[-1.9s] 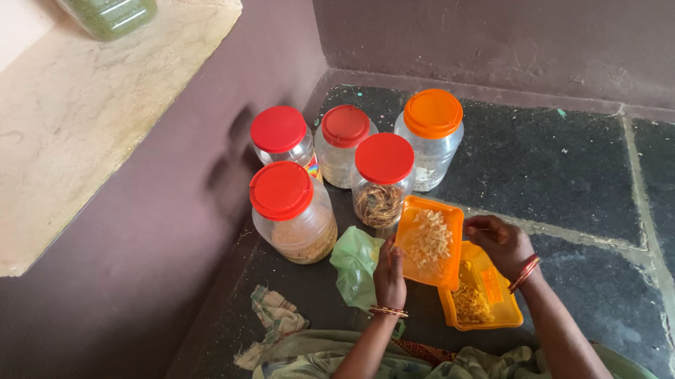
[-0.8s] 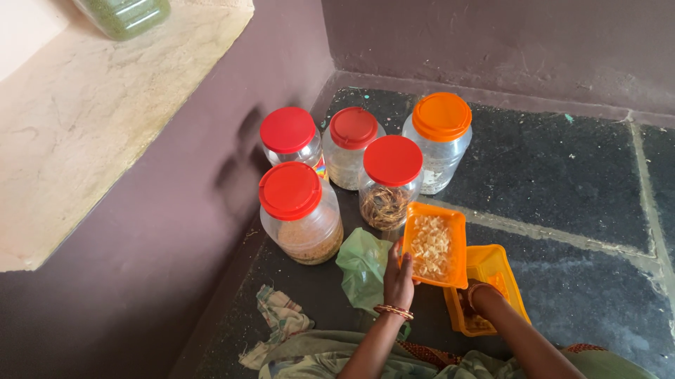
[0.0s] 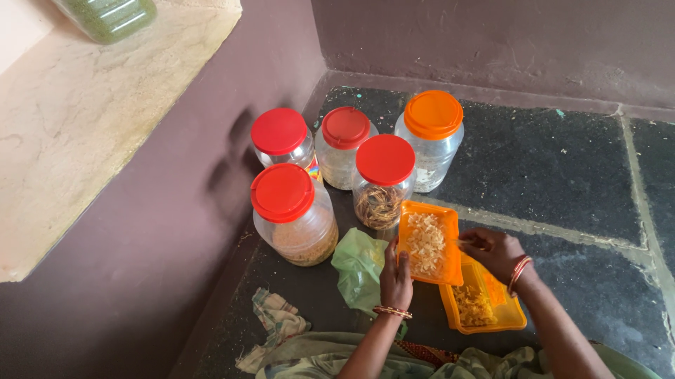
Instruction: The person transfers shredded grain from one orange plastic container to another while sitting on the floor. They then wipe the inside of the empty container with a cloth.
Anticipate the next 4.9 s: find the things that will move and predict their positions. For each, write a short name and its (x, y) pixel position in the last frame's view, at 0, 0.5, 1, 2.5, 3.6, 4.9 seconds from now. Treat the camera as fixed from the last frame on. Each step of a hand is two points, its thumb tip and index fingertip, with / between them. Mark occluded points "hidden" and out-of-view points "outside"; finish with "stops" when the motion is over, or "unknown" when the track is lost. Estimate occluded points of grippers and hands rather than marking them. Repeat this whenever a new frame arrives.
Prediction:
right hand: (463, 248)/(463, 238) (468, 288)/(464, 266) (453, 310)/(451, 293) (482, 293)/(479, 274) (470, 277)/(466, 272) (455, 297)/(445, 270)

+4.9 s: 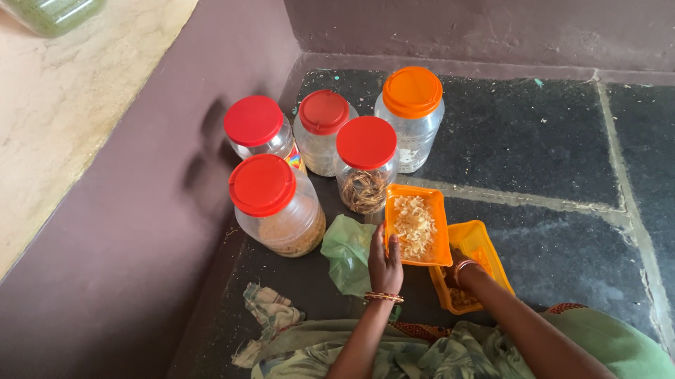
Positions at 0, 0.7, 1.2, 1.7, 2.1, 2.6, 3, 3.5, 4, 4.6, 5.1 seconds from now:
right hand: (443, 276)/(432, 251) (459, 256)/(454, 249) (457, 226)/(453, 213) (445, 268)/(442, 254) (447, 281)/(445, 272) (451, 286)/(451, 282) (464, 264)/(466, 266) (453, 220)/(448, 210) (459, 234)/(458, 230) (440, 282)/(439, 268) (448, 284)/(448, 275)

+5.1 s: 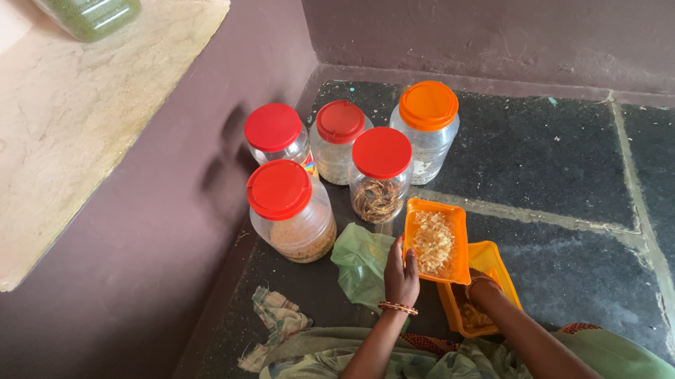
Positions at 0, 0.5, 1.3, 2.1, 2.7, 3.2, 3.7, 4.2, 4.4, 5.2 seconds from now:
deep yellow-orange plastic container: (480, 288) (480, 288) (479, 252) stops
right hand: (458, 297)/(458, 287) (454, 303)/(456, 298) (449, 229)/(450, 224) (468, 215)/(466, 207) (445, 262)/(444, 238) (446, 275)/(444, 265) (457, 274)/(459, 272) (472, 224)/(470, 217) (462, 221)/(453, 209) (440, 261)/(439, 253)

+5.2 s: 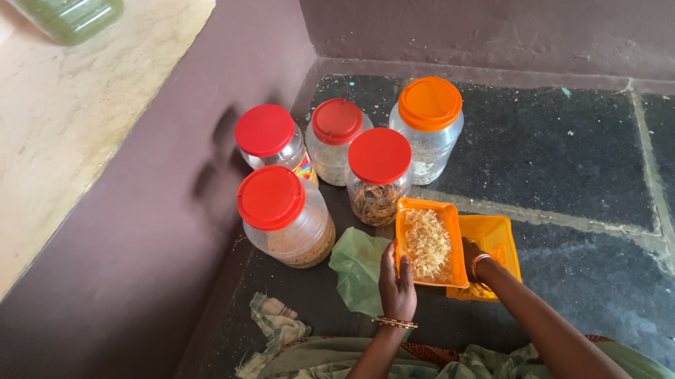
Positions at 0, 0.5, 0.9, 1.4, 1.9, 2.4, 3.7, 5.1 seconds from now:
right hand: (443, 263)/(443, 254) (443, 264)/(443, 257) (460, 260)/(461, 250) (465, 286)/(464, 281) (473, 256)/(467, 250) (463, 230)/(457, 218) (464, 290)/(469, 288) (463, 271)/(461, 263)

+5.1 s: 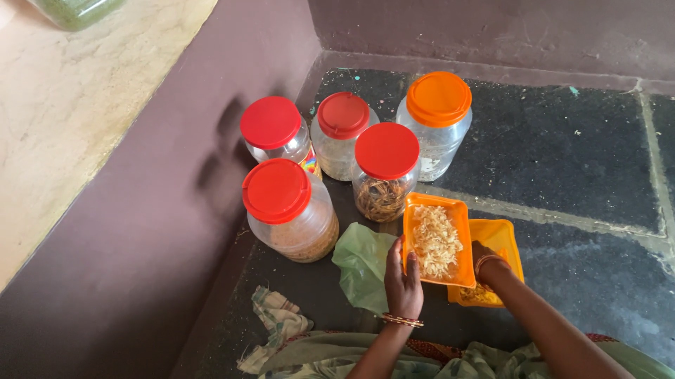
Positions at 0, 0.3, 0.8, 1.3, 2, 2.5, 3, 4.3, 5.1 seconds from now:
shallow orange plastic tray lid: (438, 240) (440, 241) (441, 243) (441, 243) (441, 243) (444, 242) (440, 242) (458, 263) (466, 268)
deep yellow-orange plastic container: (487, 262) (487, 262) (487, 262) (487, 262) (487, 262) (487, 262) (487, 262) (536, 251) (515, 229)
left hand: (412, 255)/(403, 237) (416, 255)/(404, 238) (416, 256)/(406, 239) (416, 256)/(405, 239) (417, 256)/(407, 238) (419, 255)/(410, 239) (413, 250)/(411, 241) (441, 263)/(428, 256) (461, 206)/(444, 207)
right hand: (466, 267)/(464, 259) (453, 277)/(449, 269) (457, 293)/(452, 282) (477, 299)/(470, 286) (497, 258)/(491, 248) (464, 235)/(458, 222) (504, 248)/(516, 232) (522, 245)/(538, 245) (514, 234)/(522, 226)

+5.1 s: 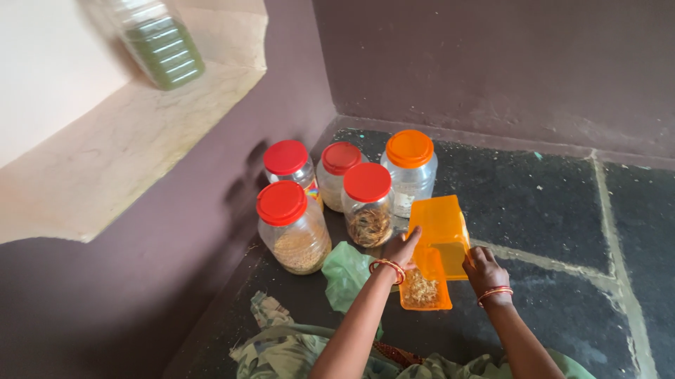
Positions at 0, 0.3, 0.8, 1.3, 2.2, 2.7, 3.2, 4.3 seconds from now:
deep yellow-orange plastic container: (440, 237) (428, 239) (427, 234) (428, 233) (440, 227) (449, 233) (441, 234) (473, 233)
left hand: (418, 230)/(411, 236) (411, 243)/(405, 240) (400, 240)/(400, 234) (401, 242)/(400, 233) (413, 230)/(410, 221) (418, 238)/(413, 224) (412, 248)/(407, 234) (447, 253)/(442, 236)
right hand: (464, 259)/(471, 253) (456, 261)/(459, 249) (454, 261)/(458, 248) (450, 263)/(458, 249) (458, 260)/(468, 239) (462, 262)/(473, 257) (462, 260)/(473, 248) (508, 246)/(499, 245)

